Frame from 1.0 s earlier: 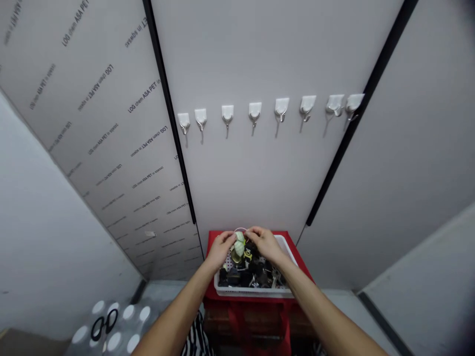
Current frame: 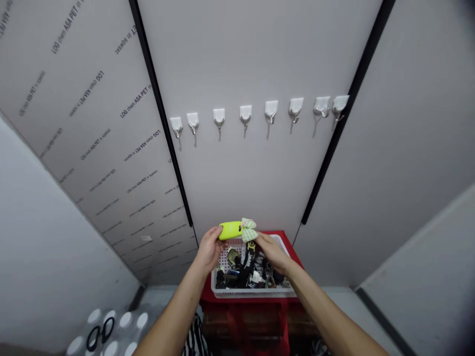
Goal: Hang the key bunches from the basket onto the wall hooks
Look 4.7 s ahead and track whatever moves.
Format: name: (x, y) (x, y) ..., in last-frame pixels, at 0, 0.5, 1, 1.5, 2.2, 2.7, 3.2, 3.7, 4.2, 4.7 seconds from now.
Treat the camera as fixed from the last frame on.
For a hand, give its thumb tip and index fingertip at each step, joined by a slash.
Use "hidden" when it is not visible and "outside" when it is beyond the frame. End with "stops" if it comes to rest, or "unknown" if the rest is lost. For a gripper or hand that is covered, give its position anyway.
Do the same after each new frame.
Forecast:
key bunch with neon yellow fob and green bow: (239, 232) (246, 251) (249, 252) (237, 254) (246, 253) (250, 241) (246, 252) (221, 244) (205, 235) (172, 192)
left hand: (223, 228)/(224, 229) (229, 241)/(228, 237) (247, 238)/(251, 234) (242, 228)/(244, 228) (233, 209)/(234, 208) (232, 244)/(231, 238) (229, 217)/(225, 214) (215, 205)/(215, 200) (191, 171)/(194, 165) (163, 129)/(165, 125)
right hand: (251, 234)/(244, 237) (262, 229)/(260, 230) (262, 223)/(257, 222) (245, 202)/(242, 210) (242, 236)/(245, 239) (258, 218)/(259, 227) (245, 232)/(245, 229) (217, 206)/(217, 212) (192, 178)/(191, 186) (170, 136)/(173, 143)

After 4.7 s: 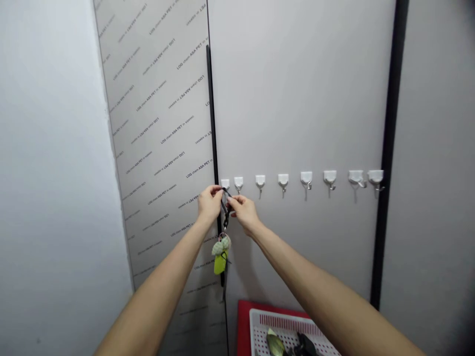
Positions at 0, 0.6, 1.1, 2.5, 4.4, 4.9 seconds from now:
key bunch with neon yellow fob and green bow: (222, 245) (234, 250) stops
left hand: (222, 192)/(223, 189) (227, 225)/(227, 218) outside (300, 355)/(302, 347) unknown
right hand: (228, 198)/(227, 202) (247, 225)/(244, 222) outside/(317, 355) outside unknown

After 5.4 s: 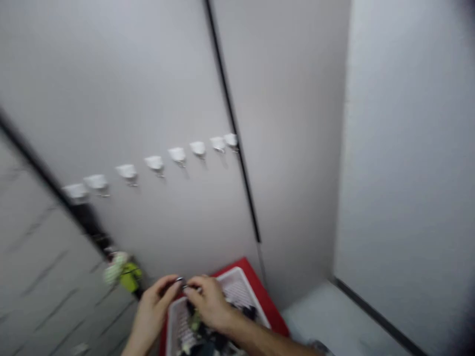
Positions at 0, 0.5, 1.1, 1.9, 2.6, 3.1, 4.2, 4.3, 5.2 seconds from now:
key bunch with silver clip: (186, 295) (116, 237) (116, 219) (114, 223) stops
black car fob with braided strap: hidden hidden outside outside outside outside (192, 325) (190, 316) (197, 327)
left hand: (176, 284)/(176, 281) (67, 225)/(72, 221) (73, 227)/(76, 212) (203, 340)/(202, 321) (182, 320)/(184, 316) (177, 315)/(178, 309) (183, 340)/(185, 332) (180, 328)/(182, 321) (188, 320)/(195, 304)
right hand: (185, 288)/(178, 289) (77, 232)/(81, 238) (107, 219)/(109, 225) (217, 318)/(216, 303) (210, 310)/(204, 305) (191, 312)/(191, 310) (218, 333)/(213, 312) (212, 331)/(206, 306) (182, 309)/(186, 307)

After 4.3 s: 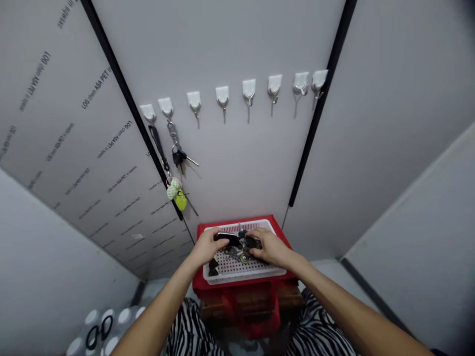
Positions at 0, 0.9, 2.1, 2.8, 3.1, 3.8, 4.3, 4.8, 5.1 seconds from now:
black car fob with braided strap: (229, 239) (237, 247) (205, 157) stops
key bunch with motorcycle charm: (241, 255) (241, 255) (241, 255) (241, 255) (241, 255) (234, 256) (227, 245) (233, 167) (226, 137)
left hand: (228, 241)/(228, 239) (238, 238)/(243, 230) (203, 152)/(203, 143) (231, 249)/(229, 235) (228, 258)/(234, 249) (230, 256)/(230, 256) (226, 233)/(228, 235) (224, 146)/(229, 142) (212, 118)/(218, 106)
right hand: (251, 252)/(245, 236) (235, 230)/(236, 230) (199, 126)/(201, 128) (252, 248)/(247, 236) (252, 246)/(247, 240) (235, 260)/(231, 251) (232, 237)/(227, 237) (235, 145)/(236, 149) (228, 110)/(228, 113)

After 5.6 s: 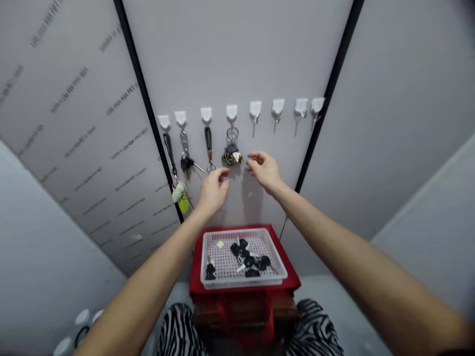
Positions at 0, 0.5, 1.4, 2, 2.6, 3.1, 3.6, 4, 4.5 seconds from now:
ring of black and copper keys: hidden (242, 252) (236, 251) (242, 250) (251, 221) (258, 145) (253, 143) stops
left hand: (227, 185)/(230, 174) (238, 258)/(239, 246) (225, 245)/(227, 242) (235, 250)/(238, 242) (252, 213)/(253, 218) (257, 137)/(257, 124) (242, 182)/(244, 174) (224, 256)/(228, 249) (214, 254)/(219, 252)
right hand: (247, 166)/(245, 162) (247, 258)/(244, 250) (256, 260)/(248, 257) (252, 249)/(252, 253) (260, 216)/(255, 217) (265, 126)/(265, 131) (270, 151)/(266, 147) (247, 252)/(242, 243) (246, 252)/(243, 253)

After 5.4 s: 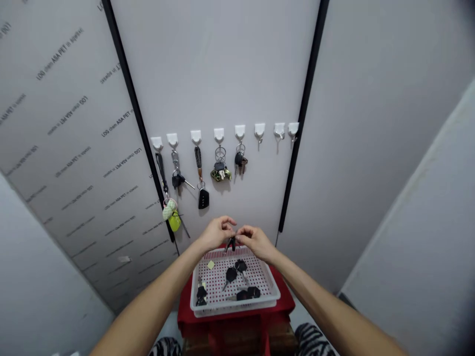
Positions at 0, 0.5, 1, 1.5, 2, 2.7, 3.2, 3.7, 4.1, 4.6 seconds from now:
ring of black and silver keys: (232, 242) (260, 168) (260, 154) stops
pair of black-headed keys: (235, 271) (235, 271) (235, 271) (230, 273) (233, 271) (271, 172) (279, 150) (279, 156) stops
bunch of black-headed keys: (249, 294) (249, 294) (249, 294) (249, 294) (249, 294) (249, 294) (249, 294) (249, 294) (244, 294) (235, 251)
left hand: (234, 235)/(236, 228) (254, 176)/(258, 164) (252, 167)/(255, 156) (216, 275)/(219, 266) (230, 277)/(232, 267) (269, 185)/(271, 170) (277, 162)/(279, 153) (245, 244)/(246, 232) (238, 300)/(242, 296) (237, 251)/(234, 248)
right hand: (236, 238)/(236, 240) (263, 159)/(264, 163) (263, 144)/(263, 147) (241, 273)/(235, 270) (240, 267)/(236, 270) (277, 159)/(277, 161) (282, 139)/(282, 141) (279, 198)/(276, 189) (255, 296)/(249, 294) (238, 267)/(235, 265)

